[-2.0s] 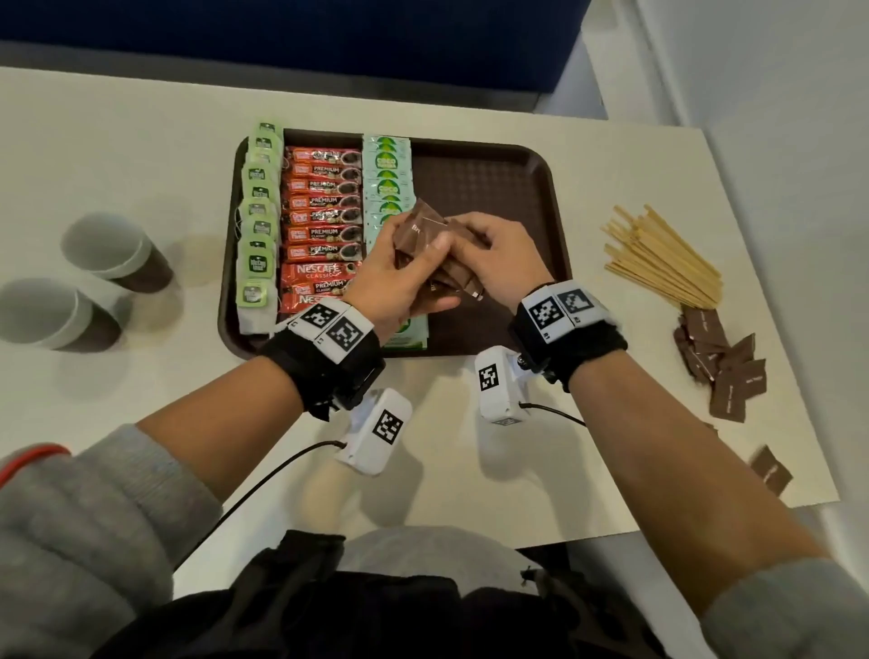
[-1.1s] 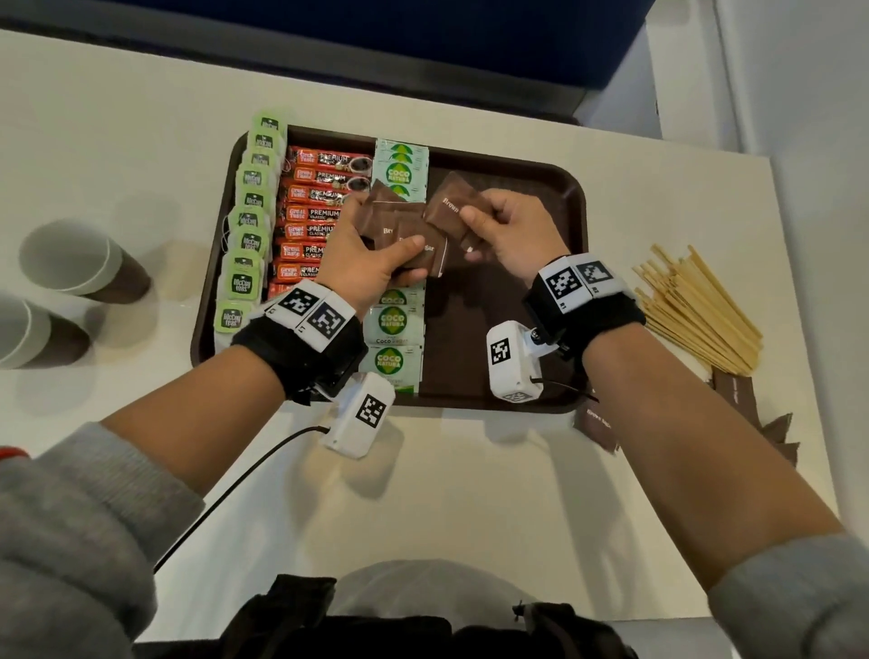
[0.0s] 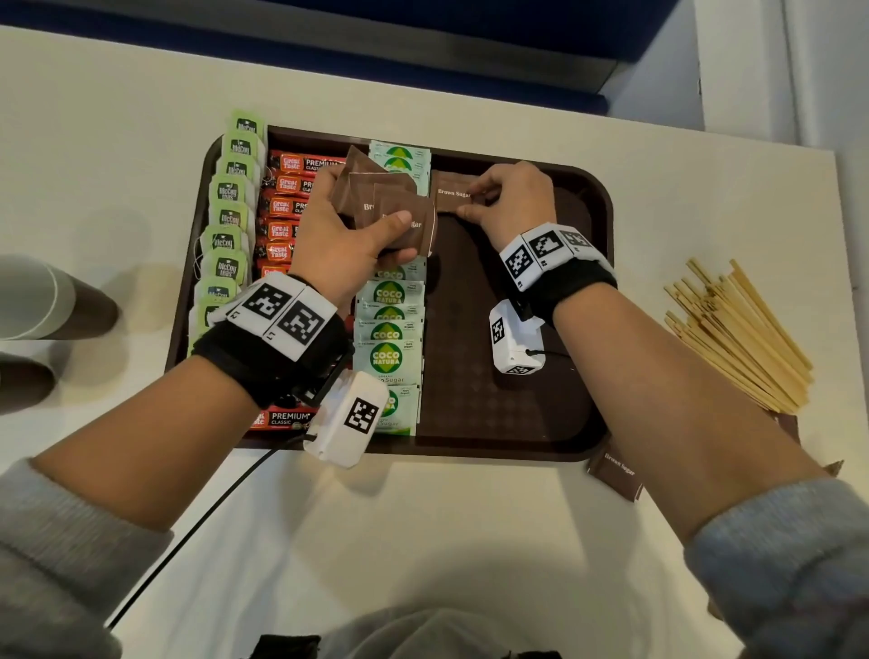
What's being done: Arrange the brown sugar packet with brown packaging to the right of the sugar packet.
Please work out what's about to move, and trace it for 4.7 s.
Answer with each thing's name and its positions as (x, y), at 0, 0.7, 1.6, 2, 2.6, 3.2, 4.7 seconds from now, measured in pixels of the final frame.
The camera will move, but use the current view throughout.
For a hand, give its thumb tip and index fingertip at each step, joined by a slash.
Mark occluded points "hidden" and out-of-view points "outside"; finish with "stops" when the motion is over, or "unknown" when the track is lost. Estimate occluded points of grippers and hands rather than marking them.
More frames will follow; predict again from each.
first bunch of brown sugar packets: (382, 204) (397, 211) (365, 208) (367, 207) (369, 206) (390, 222) (370, 232)
brown sugar packet: hidden hidden (474, 199) (460, 207) (454, 205) stops
left hand: (408, 213)/(373, 177) (423, 218)/(390, 181) (383, 200)/(366, 187) (385, 199)/(369, 188) (387, 200)/(370, 188) (412, 213)/(396, 200) (377, 202)/(374, 203)
right hand: (458, 205)/(468, 192) (452, 176)/(459, 189) (478, 202)/(488, 189) (466, 209)/(482, 193) (462, 201)/(487, 183) (449, 181)/(458, 194) (461, 226)/(483, 217)

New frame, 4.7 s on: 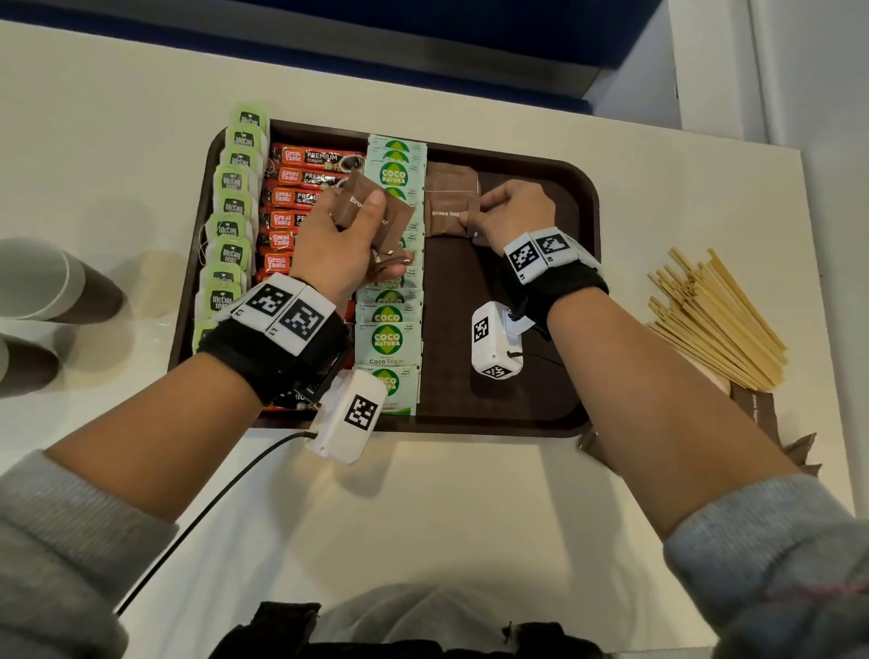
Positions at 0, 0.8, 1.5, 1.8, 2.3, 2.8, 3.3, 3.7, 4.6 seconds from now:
first bunch of brown sugar packets: (372, 217) (379, 222) (410, 254) (401, 260) (390, 252) (389, 253) (390, 253) (399, 249) (372, 243)
brown sugar packet: hidden hidden (432, 227) (435, 224) (459, 229) (450, 229) (450, 229) (450, 225) (451, 216)
brown sugar packet: hidden hidden hidden hidden hidden hidden hidden (417, 237) (456, 240)
left hand: (379, 189)/(375, 191) (384, 198)/(383, 199) (423, 229)/(412, 220) (411, 230)/(406, 220) (398, 228)/(397, 212) (398, 231)/(396, 214) (405, 244)/(390, 197) (431, 247)/(398, 196) (402, 241)/(386, 205)
right hand: (456, 217)/(477, 208) (461, 204)/(484, 202) (426, 216)/(417, 199) (439, 225)/(446, 206) (473, 222)/(476, 209) (463, 225)/(478, 209) (462, 216)/(482, 203) (410, 230)/(420, 231) (465, 237)/(471, 232)

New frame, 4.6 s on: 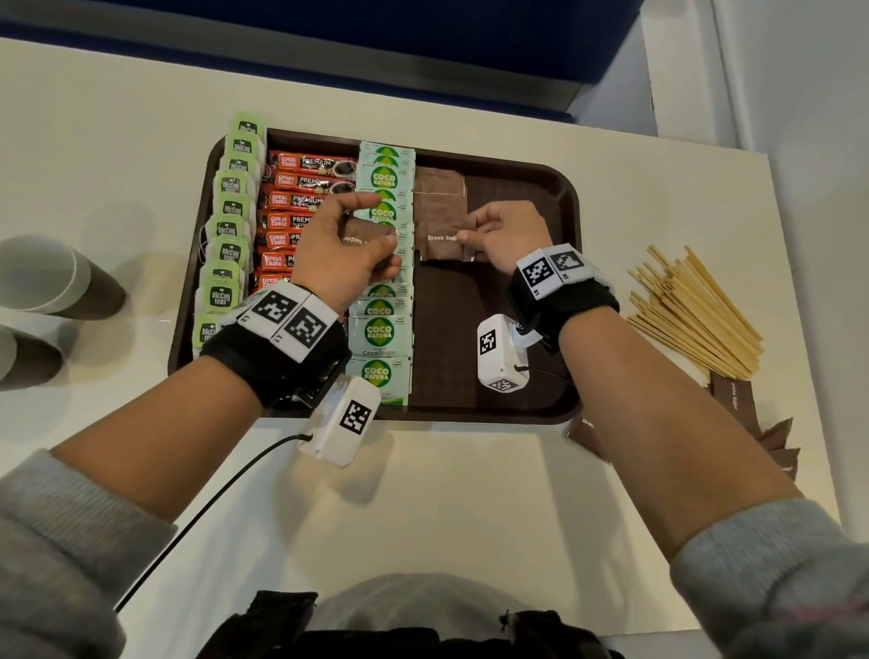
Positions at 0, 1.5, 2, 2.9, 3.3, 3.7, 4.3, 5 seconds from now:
brown sugar packet: hidden (413, 248) (458, 247) (443, 260) (453, 258) (435, 251) stops
brown sugar packet: (582, 433) (582, 433) (582, 433) (582, 433) (582, 433) (582, 433) (631, 440) hidden
brown sugar packet: hidden hidden hidden hidden hidden (816, 614) (758, 596) hidden
second bunch of brown sugar packets: (777, 446) (777, 446) (777, 446) (777, 446) (777, 446) (777, 446) (777, 446) (758, 456)
left hand: (392, 237)/(377, 204) (425, 269)/(411, 231) (423, 266)/(414, 226) (454, 306)/(448, 260) (461, 298)/(456, 251) (558, 388)/(564, 336) (611, 466)/(622, 433) (737, 442)/(728, 397)
right hand: (452, 236)/(458, 231) (404, 237)/(399, 212) (467, 236)/(476, 236) (452, 263)/(467, 247) (467, 258)/(483, 243) (579, 329)/(595, 317) (703, 544)/(799, 552) (743, 488)/(802, 442)

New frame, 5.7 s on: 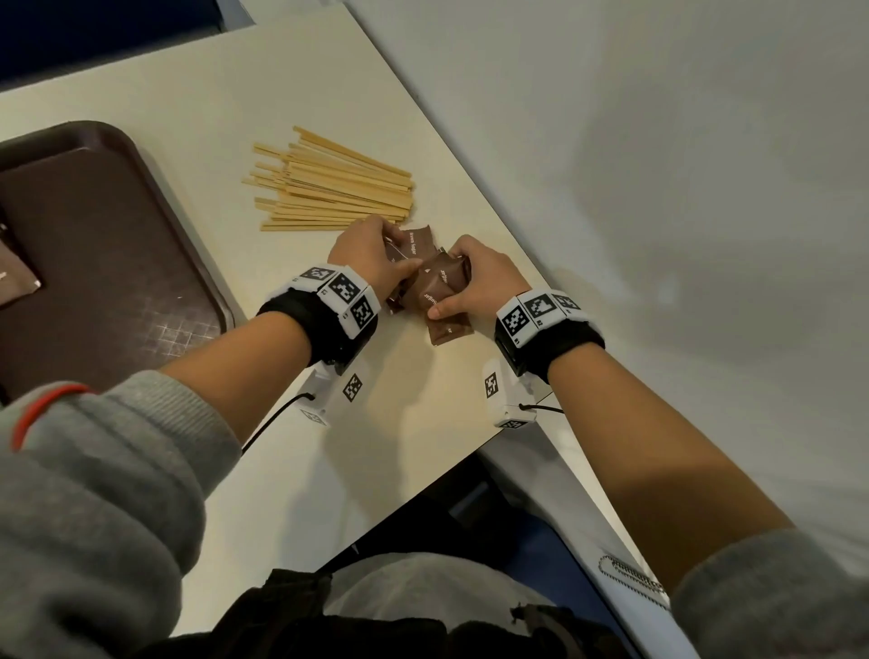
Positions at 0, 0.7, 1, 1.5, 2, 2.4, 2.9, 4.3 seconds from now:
second bunch of brown sugar packets: (434, 281) (428, 270) (428, 269) (387, 240) (183, 240) outside outside outside
brown sugar packet: hidden hidden hidden hidden (15, 216) outside outside outside
left hand: (418, 257)/(398, 236) (413, 245)/(406, 221) (428, 233)/(425, 244) (388, 214)/(384, 209) (188, 246)/(158, 221) outside outside outside
right hand: (430, 316)/(447, 266) (426, 287)/(435, 252) (425, 278)/(436, 250) (366, 234)/(381, 199) (197, 188)/(194, 202) outside outside (8, 297)/(21, 274)

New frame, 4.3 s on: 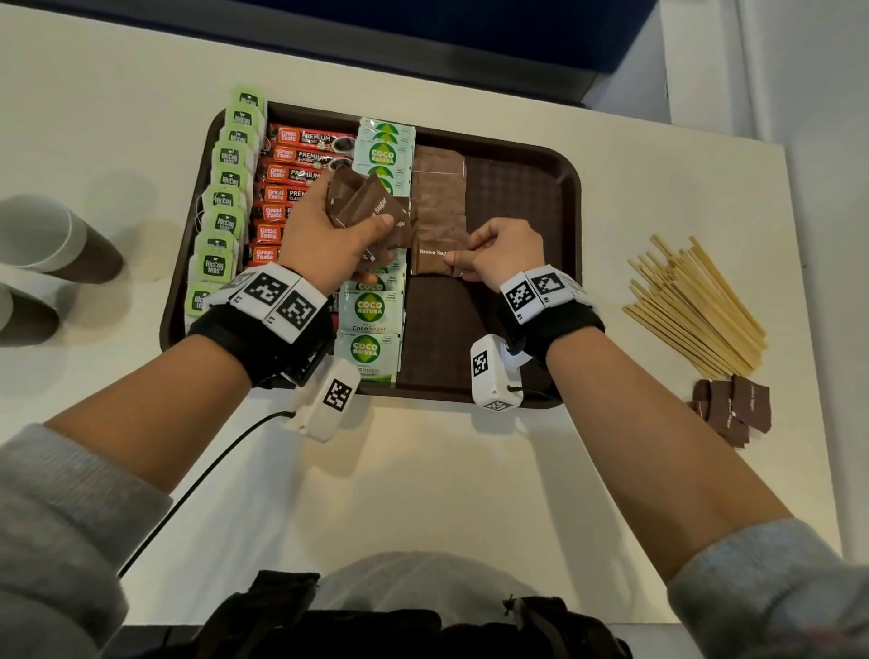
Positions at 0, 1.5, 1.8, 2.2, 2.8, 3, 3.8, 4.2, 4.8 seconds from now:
second bunch of brown sugar packets: (365, 212) (381, 229) (380, 229) (367, 227) (359, 223) (363, 223) (362, 232) stops
brown sugar packet: hidden (414, 236) (418, 241) (442, 231) (435, 276) (433, 275) (429, 281) stops
brown sugar packet: hidden hidden hidden hidden hidden hidden (420, 253) (437, 297) (430, 297)
left hand: (392, 215)/(373, 188) (426, 246)/(398, 206) (420, 256)/(398, 214) (402, 236)/(378, 203) (387, 228)/(362, 197) (395, 228)/(370, 199) (398, 235)/(382, 214) (379, 220)/(373, 211) (385, 225)/(378, 218)
right hand: (442, 258)/(465, 251) (427, 223)/(432, 229) (424, 226)/(435, 217) (464, 220)/(473, 219) (453, 261)/(460, 255) (452, 260)/(460, 253) (441, 239)/(447, 243) (454, 278)/(456, 283) (447, 281)/(461, 278)

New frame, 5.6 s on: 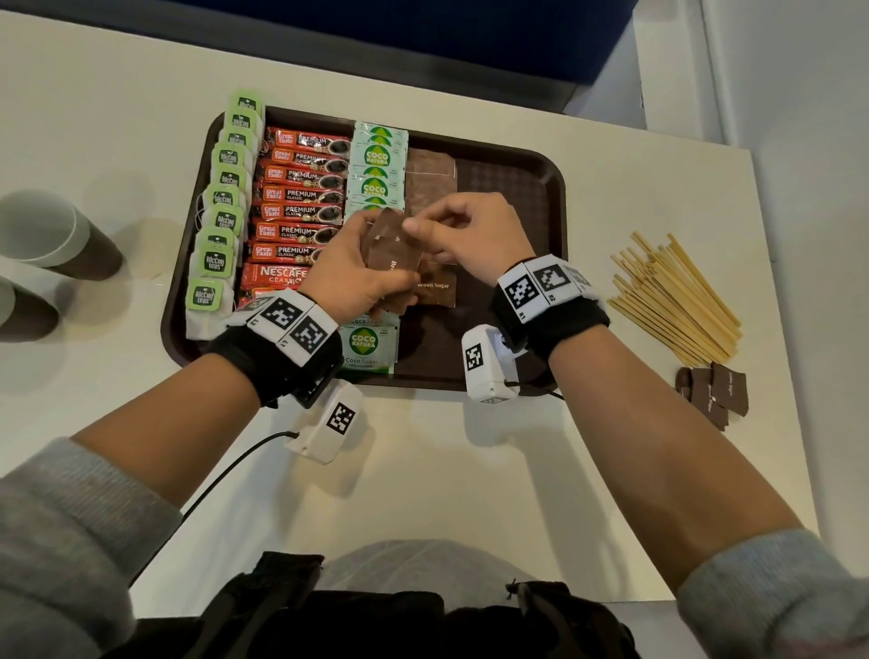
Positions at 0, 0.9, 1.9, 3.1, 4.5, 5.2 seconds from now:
second bunch of brown sugar packets: (388, 253) (368, 253) (370, 251) (394, 270) (364, 265) (393, 280)
brown sugar packet: hidden (434, 266) (430, 301) (433, 320) (433, 320) hidden
brown sugar packet: hidden hidden hidden (447, 284) (431, 312) (439, 320)
left hand: (418, 275)/(398, 222) (391, 247)/(389, 226) (399, 252)/(389, 224) (424, 269)/(418, 245) (396, 267)/(387, 243) (419, 302)/(403, 253)
right hand: (404, 222)/(413, 225) (443, 261)/(450, 250) (438, 296)/(454, 282) (427, 256)/(414, 249) (432, 310)/(452, 292) (403, 277)/(416, 260)

